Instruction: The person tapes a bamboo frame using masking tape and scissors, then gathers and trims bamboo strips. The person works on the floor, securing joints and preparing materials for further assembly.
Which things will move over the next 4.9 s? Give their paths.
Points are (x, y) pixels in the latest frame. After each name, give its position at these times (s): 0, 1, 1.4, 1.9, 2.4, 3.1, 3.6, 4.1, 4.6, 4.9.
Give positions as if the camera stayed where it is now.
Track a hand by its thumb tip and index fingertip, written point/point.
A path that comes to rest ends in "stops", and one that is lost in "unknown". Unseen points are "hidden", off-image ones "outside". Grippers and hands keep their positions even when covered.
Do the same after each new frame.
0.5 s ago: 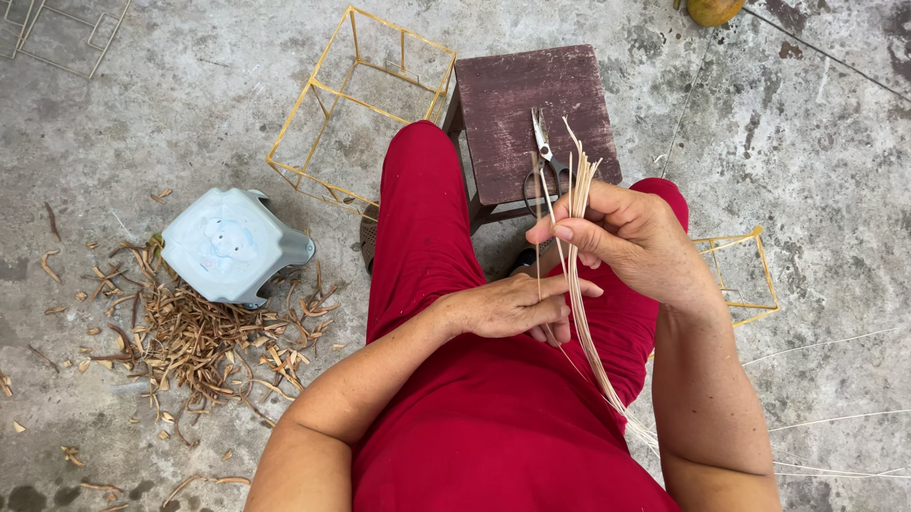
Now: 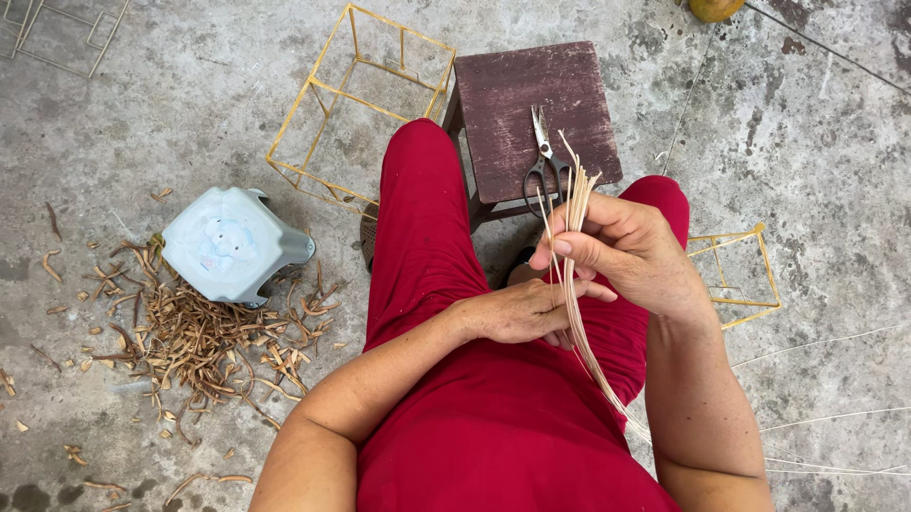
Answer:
bundle of thin bamboo strips: (584, 341) (583, 353) (552, 336) (515, 315) (510, 312) (521, 321) (524, 328) stops
black-handled scissors: (545, 154) (545, 154) (545, 154) (545, 154) (551, 174) (660, 225) (652, 228) (653, 229) (659, 188) (648, 167)
left hand: (581, 308)/(614, 294) (564, 281)/(581, 303) (515, 255)/(543, 261) (474, 224)/(495, 207) (489, 238)/(512, 222) (502, 248)/(527, 241) (517, 264)/(538, 250) (518, 256)/(545, 251) (507, 240)/(539, 233) (515, 243)/(549, 241)
right hand: (561, 239)/(549, 235) (551, 243)/(536, 241) (522, 234)/(513, 238) (543, 190)/(565, 161) (541, 202)/(557, 166) (647, 318)/(655, 237) (631, 325)/(643, 238) (630, 313)/(646, 232) (635, 251)/(644, 196) (640, 259)/(631, 174)

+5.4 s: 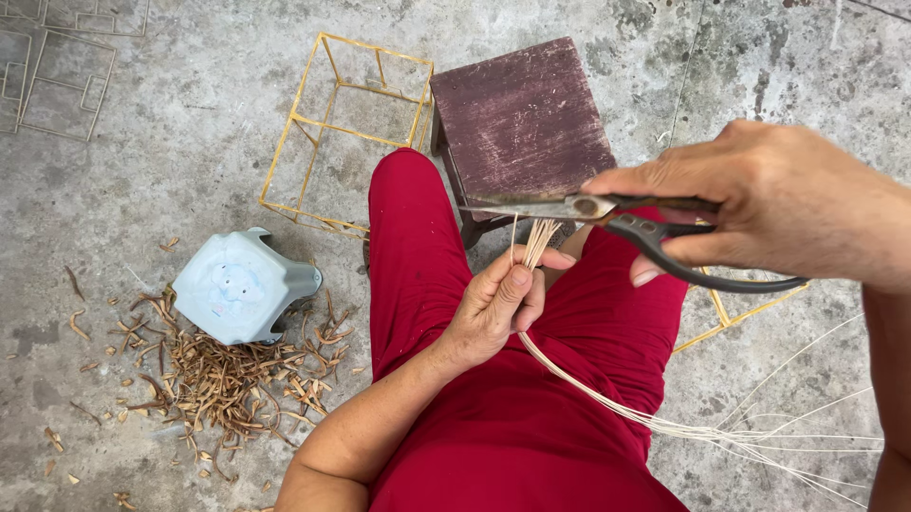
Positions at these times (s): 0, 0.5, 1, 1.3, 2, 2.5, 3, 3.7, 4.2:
bundle of thin bamboo strips: (541, 357) (548, 357) (548, 359) (544, 357) (543, 359) (545, 359) (544, 356) (524, 325) (482, 265)
black-handled scissors: (609, 212) (623, 182) (627, 180) (651, 153) (580, 187) (586, 165) (591, 157) (526, 152) (535, 150)
left hand: (523, 269)/(566, 264) (526, 267)/(572, 271) (517, 264)/(548, 287) (507, 261)/(538, 286) (512, 269)/(551, 285) (506, 266)/(551, 291) (505, 264)/(534, 290) (438, 217)/(464, 240) (438, 213)/(465, 221)
right hand: (653, 254)/(607, 190) (654, 244)/(609, 171) (661, 259)/(610, 177) (666, 239)/(640, 152) (539, 234)/(561, 178) (535, 217)/(560, 167) (547, 203)/(565, 157) (520, 171)/(526, 152) (490, 266)/(485, 273)

